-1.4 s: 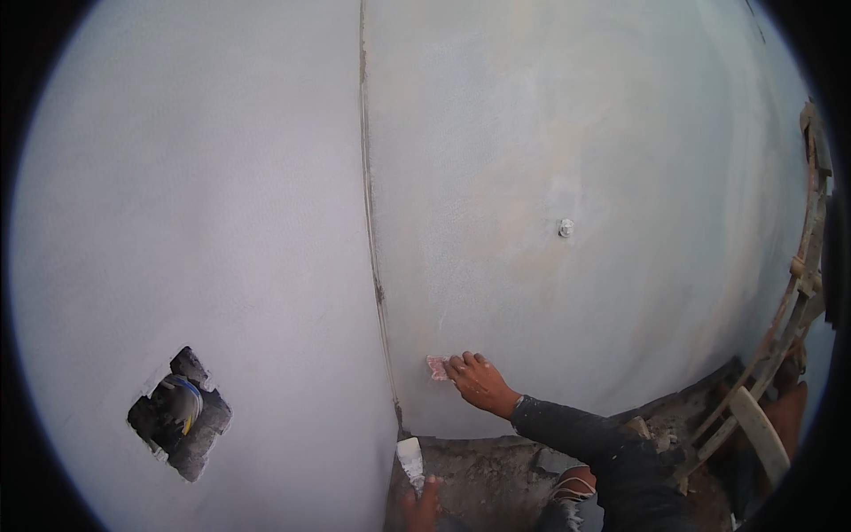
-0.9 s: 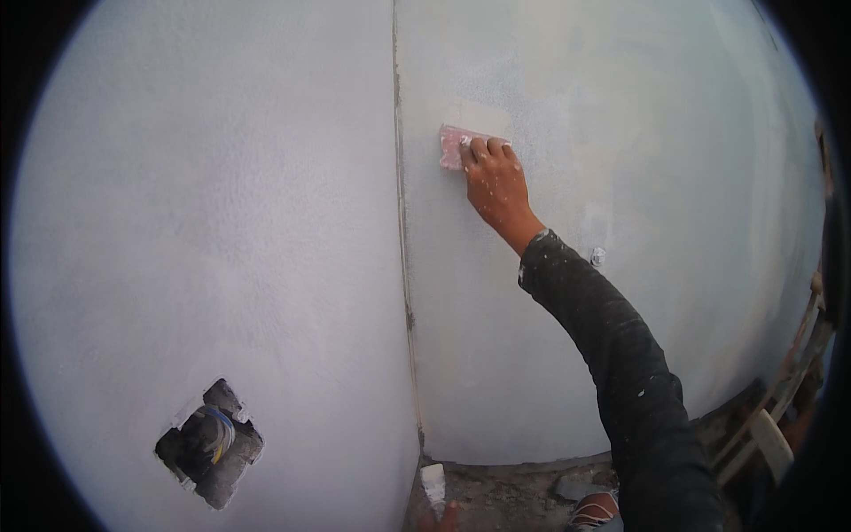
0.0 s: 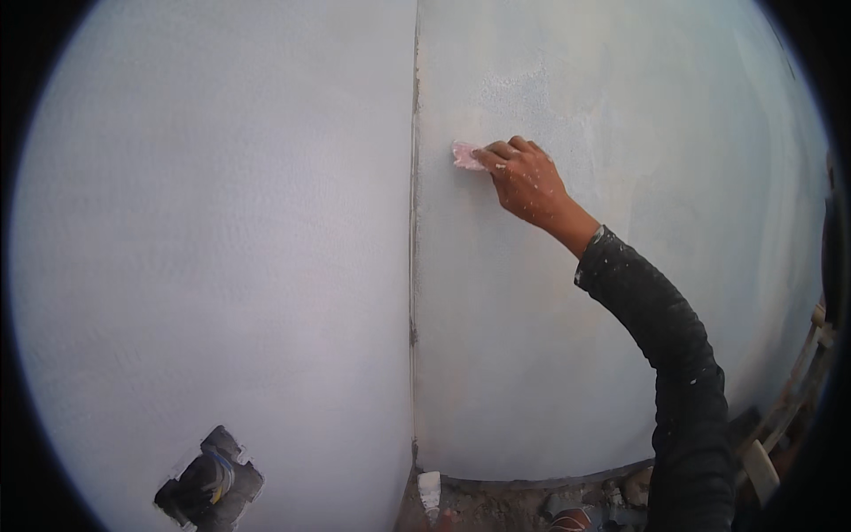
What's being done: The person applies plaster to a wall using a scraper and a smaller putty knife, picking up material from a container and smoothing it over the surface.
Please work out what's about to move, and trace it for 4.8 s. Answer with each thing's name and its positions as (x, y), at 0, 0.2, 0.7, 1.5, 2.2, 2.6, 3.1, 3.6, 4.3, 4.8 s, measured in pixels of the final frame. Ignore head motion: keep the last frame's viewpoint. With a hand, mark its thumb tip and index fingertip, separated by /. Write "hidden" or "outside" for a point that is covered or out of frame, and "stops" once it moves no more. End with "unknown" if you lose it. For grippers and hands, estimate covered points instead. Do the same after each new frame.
pink plastic scraper: (469, 157) (460, 309) (456, 438) (450, 427) (450, 383) (588, 429) (603, 426) (469, 414) (471, 390) (478, 377)
small putty knife: (429, 493) (422, 497) (409, 498) (415, 522) (423, 517) (406, 513) (409, 517) (412, 516) stops
left hand: (450, 514)/(447, 525) (440, 514)/(437, 527) (430, 488)/(438, 493) outside outside (424, 531)/outside outside outside stops
right hand: (498, 168)/(480, 153) (477, 321)/(461, 301) (473, 424)/(458, 408) (467, 440)/(453, 425) (464, 405)/(450, 390) (584, 444)/(588, 433) (607, 434)/(607, 422) (464, 431)/(459, 412) (473, 414)/(469, 393) (473, 407)/(465, 387)

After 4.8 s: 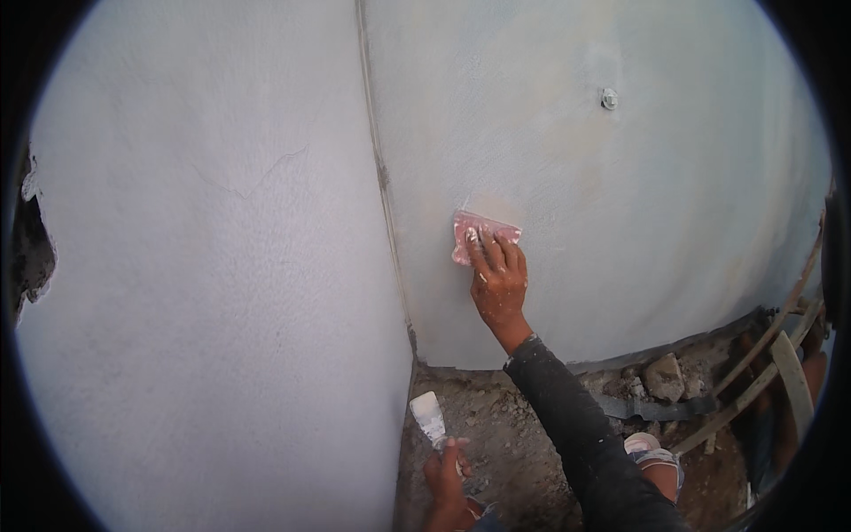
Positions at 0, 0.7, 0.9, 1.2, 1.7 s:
pink plastic scraper: (483, 238) (464, 304) (472, 348) (529, 152) (460, 319)
right hand: (481, 278)/(468, 251) (476, 326)/(460, 306) (486, 353)/(471, 335) (527, 194)/(528, 161) (480, 329)/(462, 310)

